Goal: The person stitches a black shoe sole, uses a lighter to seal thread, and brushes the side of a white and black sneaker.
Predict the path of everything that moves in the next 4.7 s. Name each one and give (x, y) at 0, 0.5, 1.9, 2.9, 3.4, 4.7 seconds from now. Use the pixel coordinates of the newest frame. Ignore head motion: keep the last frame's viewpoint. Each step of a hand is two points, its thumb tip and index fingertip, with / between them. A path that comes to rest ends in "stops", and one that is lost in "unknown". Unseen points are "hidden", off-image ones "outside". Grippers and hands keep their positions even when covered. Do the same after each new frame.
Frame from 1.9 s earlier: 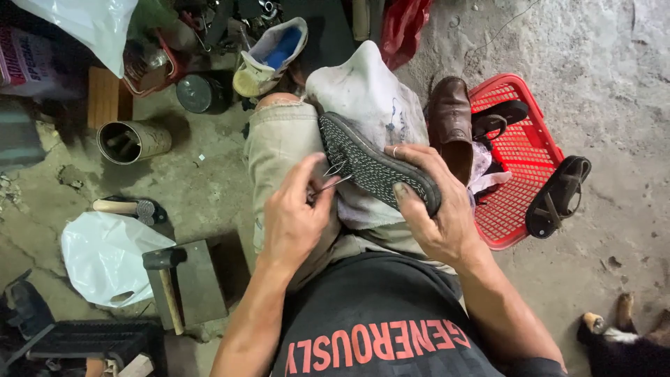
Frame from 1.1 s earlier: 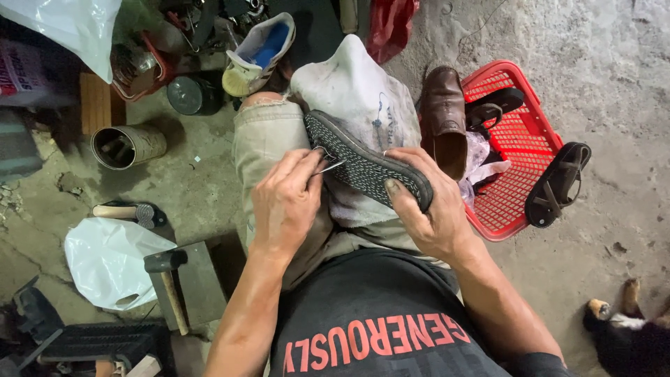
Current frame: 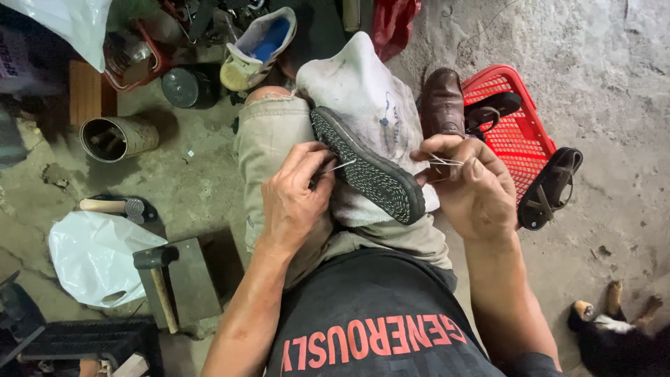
black shoe sole with white stitching: (366, 168) (375, 164) (388, 143) (380, 136) (377, 135) (314, 168)
stitching awl: (322, 174) (314, 173) (294, 165) (287, 157) (283, 155) (273, 240)
loose piece of white thread: (444, 160) hidden hidden hidden hidden (403, 161)
left hand: (333, 165)/(335, 163) (329, 162)/(332, 154) (325, 151)/(304, 106) (320, 148)/(298, 102) (317, 146)/(294, 100) (303, 221)/(287, 188)
right hand: (469, 165)/(458, 180) (406, 200)/(387, 147) (448, 144)/(431, 145) (437, 137)/(429, 152) (437, 136)/(424, 142) (363, 207)/(363, 177)

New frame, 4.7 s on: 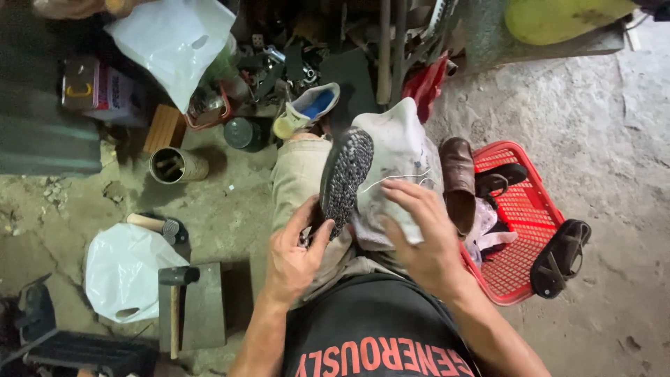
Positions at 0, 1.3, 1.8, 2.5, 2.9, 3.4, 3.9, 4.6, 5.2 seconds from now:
black shoe sole with white stitching: (345, 183) (349, 218) (352, 218) (327, 195) (330, 195) (332, 197) (332, 198) (323, 201) (303, 229)
stitching awl: (305, 237) (304, 260) (308, 262) (294, 250) (297, 250) (298, 251) (298, 251) (295, 245) hidden
left hand: (330, 225)/(322, 197) (339, 252)/(336, 228) (348, 253)/(339, 231) (325, 231)/(318, 217) (328, 233)/(322, 216) (329, 234)/(322, 217) (327, 235)/(322, 218) (325, 233)/(286, 194) (282, 245)/(316, 217)
right hand: (380, 217)/(382, 189) (376, 202)/(361, 198) (373, 192)/(360, 178) (350, 219)/(345, 206) (347, 220)/(345, 209) (351, 222)/(349, 212) (351, 222)/(348, 213) (346, 230)/(349, 213) (351, 231)/(345, 233)

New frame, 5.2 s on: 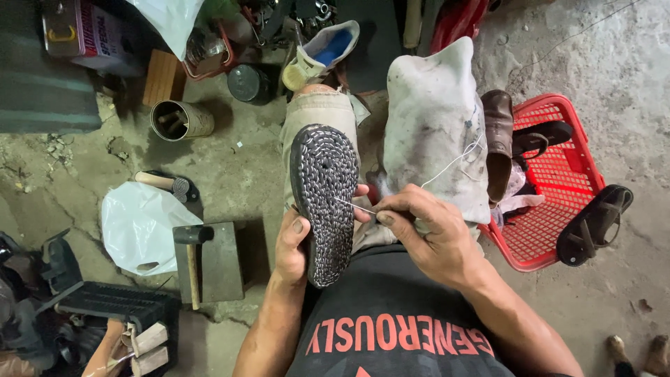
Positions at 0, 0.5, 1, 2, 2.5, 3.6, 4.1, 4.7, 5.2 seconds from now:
black shoe sole with white stitching: (326, 204) (336, 206) (362, 187) (422, 177) (433, 172) (401, 159) (415, 148) (437, 141) (434, 143)
stitching awl: hidden hidden (325, 225) hidden hidden (226, 202) outside outside outside
left hand: (303, 223)/(340, 190) (322, 225)/(349, 194) (376, 228)/(332, 171) (405, 220)/(407, 163) (393, 215)/(408, 179) (241, 191)/(254, 189) outside outside outside
right hand: (384, 211)/(376, 211) (372, 218)/(368, 207) (385, 204)/(372, 191) (449, 201)/(438, 182) (473, 181)/(460, 194) (429, 143)/(419, 141) (445, 135)/(439, 137) (467, 142)/(456, 139) (460, 144)/(450, 143)

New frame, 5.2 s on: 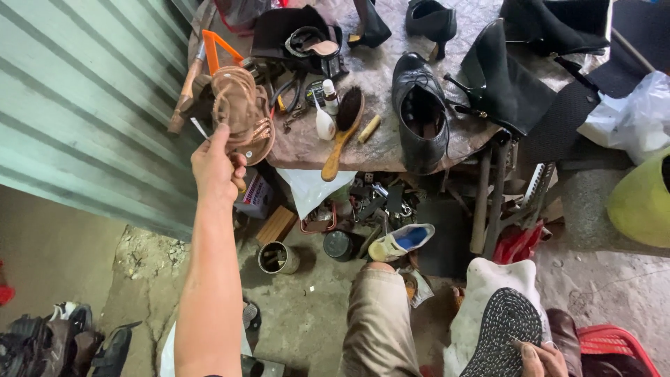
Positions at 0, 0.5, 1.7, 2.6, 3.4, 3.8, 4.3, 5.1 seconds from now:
black shoe sole with white stitching: (502, 339) (504, 338) (511, 343) (508, 364) (522, 366) (514, 362) (509, 361) (493, 362)
stitching awl: (203, 133) (221, 142) (231, 118) hidden hidden (428, 359) hidden hidden
lighter with orange top: hidden hidden hidden (307, 239) (434, 351) (460, 365) (480, 376) outside
tan strappy sandal: (237, 107) (244, 118) (260, 99) (260, 99) hidden hidden hidden hidden
tan strappy sandal: (256, 131) (262, 132) (275, 106) (275, 106) hidden hidden hidden hidden
left hand: (226, 123)/(231, 143) (243, 137)/(244, 150) (237, 121)/(245, 121) (307, 249)/(308, 245) (444, 364)/(448, 336) (452, 359)/(473, 358) (477, 367)/outside (467, 364)/outside
right hand: (529, 348)/(518, 344) (530, 348)/(520, 344) (538, 355)/(530, 349) (537, 355)/(536, 376) outside/(549, 376) outside outside outside

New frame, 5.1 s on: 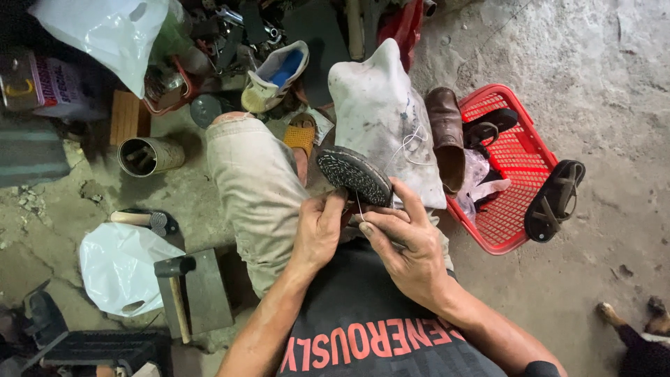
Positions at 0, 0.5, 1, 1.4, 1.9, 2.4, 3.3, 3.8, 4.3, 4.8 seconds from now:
black shoe sole with white stitching: (355, 180) (355, 184) (381, 175) (346, 182) (345, 155) (337, 181) (244, 154) (437, 124) (518, 178) (518, 178)
stitching awl: hidden hidden hidden (280, 214) (261, 235) hidden hidden hidden (216, 208) (211, 205)
lighter with orange top: (347, 205) (346, 203) (343, 200) (305, 209) (283, 224) (277, 237) (203, 223) (292, 207) (225, 194) (223, 194)
left hand: (342, 190)/(344, 221) (342, 187)/(347, 216) (368, 208)/(360, 202) (334, 212)/(326, 212) (312, 223)/(305, 203) (302, 239)/(296, 223) (233, 224)/(220, 209) (317, 211)/(316, 193) (246, 186)/(249, 185) (246, 185)/(251, 183)
right hand: (366, 228)/(362, 218) (373, 228)/(365, 223) (417, 169)/(408, 166) (384, 202)/(386, 164) (361, 193)/(362, 169) (361, 170)/(377, 166) (357, 209)/(349, 188) (440, 179)/(449, 164) (521, 214)/(492, 212) (580, 187)/(559, 187)

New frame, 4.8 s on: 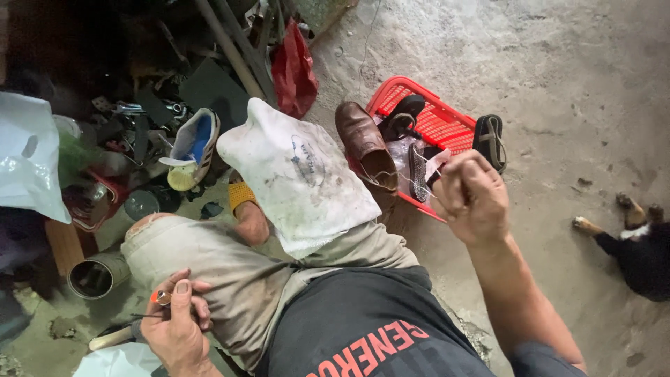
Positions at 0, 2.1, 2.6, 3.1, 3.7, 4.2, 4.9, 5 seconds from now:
stitching awl: (152, 316) outside outside hidden hidden (198, 342) (182, 313) (184, 310)
lighter with orange top: (161, 299) (180, 368) (185, 370) (194, 363) (178, 346) (216, 317) outside hidden
left hand: (182, 280)/(189, 274) (172, 366)/(169, 355) (173, 369)/(167, 356) (184, 359)/(179, 348) (191, 347)/(193, 332) (215, 318)/(218, 300) (182, 301)/(179, 289) (181, 299)/(182, 286)

